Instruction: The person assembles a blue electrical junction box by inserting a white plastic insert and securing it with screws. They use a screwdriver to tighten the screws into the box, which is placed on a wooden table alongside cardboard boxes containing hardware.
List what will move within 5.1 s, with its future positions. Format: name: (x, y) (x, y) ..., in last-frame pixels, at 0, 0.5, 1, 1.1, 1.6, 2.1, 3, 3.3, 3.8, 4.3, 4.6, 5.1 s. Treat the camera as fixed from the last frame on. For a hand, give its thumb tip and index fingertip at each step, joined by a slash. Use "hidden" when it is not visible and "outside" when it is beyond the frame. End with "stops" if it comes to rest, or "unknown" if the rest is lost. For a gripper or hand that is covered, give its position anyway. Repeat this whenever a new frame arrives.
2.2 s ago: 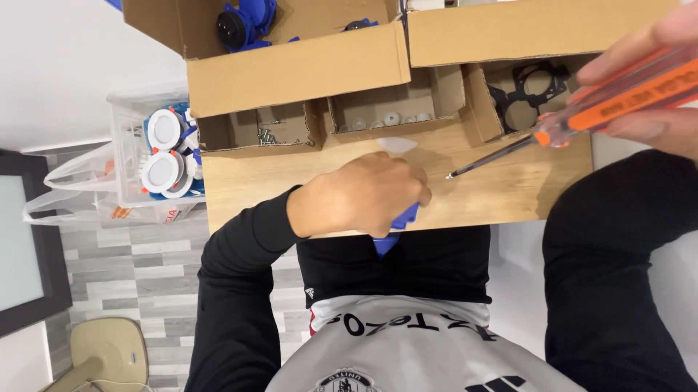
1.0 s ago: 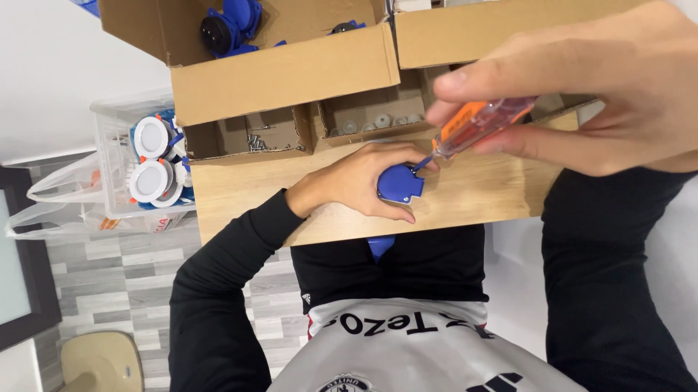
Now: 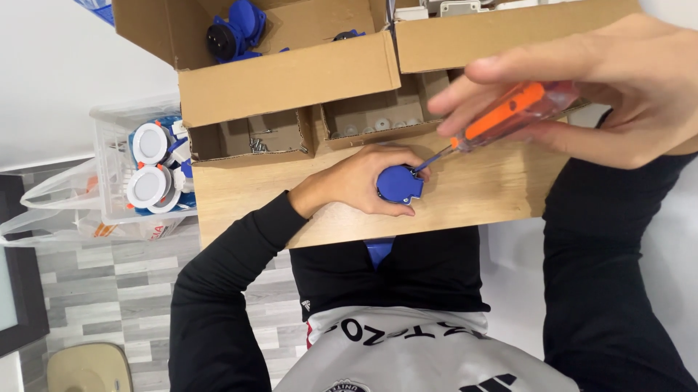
orange-handled screwdriver: (496, 120) (485, 121) (504, 125) (501, 136) (482, 120) (486, 130) (481, 132) (475, 146) (472, 129) (476, 136) (477, 132) (464, 142)
right hand: (515, 123)/(468, 70) (451, 172)/(455, 91) (523, 123)/(463, 68) (513, 142)/(465, 79) (428, 171)/(458, 94) (507, 132)/(447, 80) (500, 120)/(447, 90) (482, 163)/(449, 117) (426, 190)/(447, 109) (475, 159)/(451, 95) (440, 164)/(447, 114) (459, 146)/(420, 126)

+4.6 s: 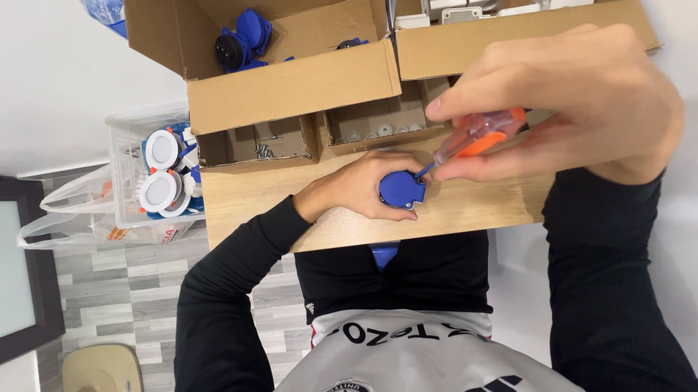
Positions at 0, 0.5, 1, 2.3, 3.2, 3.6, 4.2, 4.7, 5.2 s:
orange-handled screwdriver: (473, 139) (460, 149) (468, 168) outside (570, 71) (579, 71) (569, 61) (563, 58) (531, 52)
white junction box with blue lid: (401, 189) (401, 189) (401, 189) (400, 122) (395, 87) (273, 29) outside (393, 24) (434, 60)
left hand: (417, 222)/(427, 184) (418, 220)/(426, 184) (417, 222)/(428, 179) (420, 178)/(387, 44) (382, 156)/(329, 86) (264, 103)/outside outside (450, 111)/outside (449, 85)/(443, 35)
right hand: (438, 170)/(444, 121) (456, 153)/(417, 134) (484, 168)/(459, 161) (671, 37)/outside (514, 140)/outside (515, 135)/(507, 3) (488, 104)/(497, 11) (483, 94)/(496, 14) (447, 129)/outside

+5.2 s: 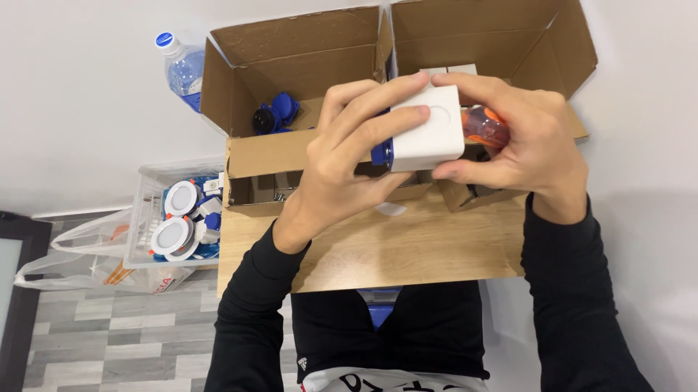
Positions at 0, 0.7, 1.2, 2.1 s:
orange-handled screwdriver: (483, 127) (481, 154) (478, 125) (410, 207)
white junction box with blue lid: (420, 128) (401, 132) (413, 126) (355, 92)
left hand: (430, 144)/(424, 113) (405, 148)/(404, 85) (415, 164)/(408, 98) (384, 137)/(351, 54)
right hand: (431, 176)/(440, 81) (415, 157)/(433, 110) (430, 180)/(442, 68) (409, 227)/(398, 196)

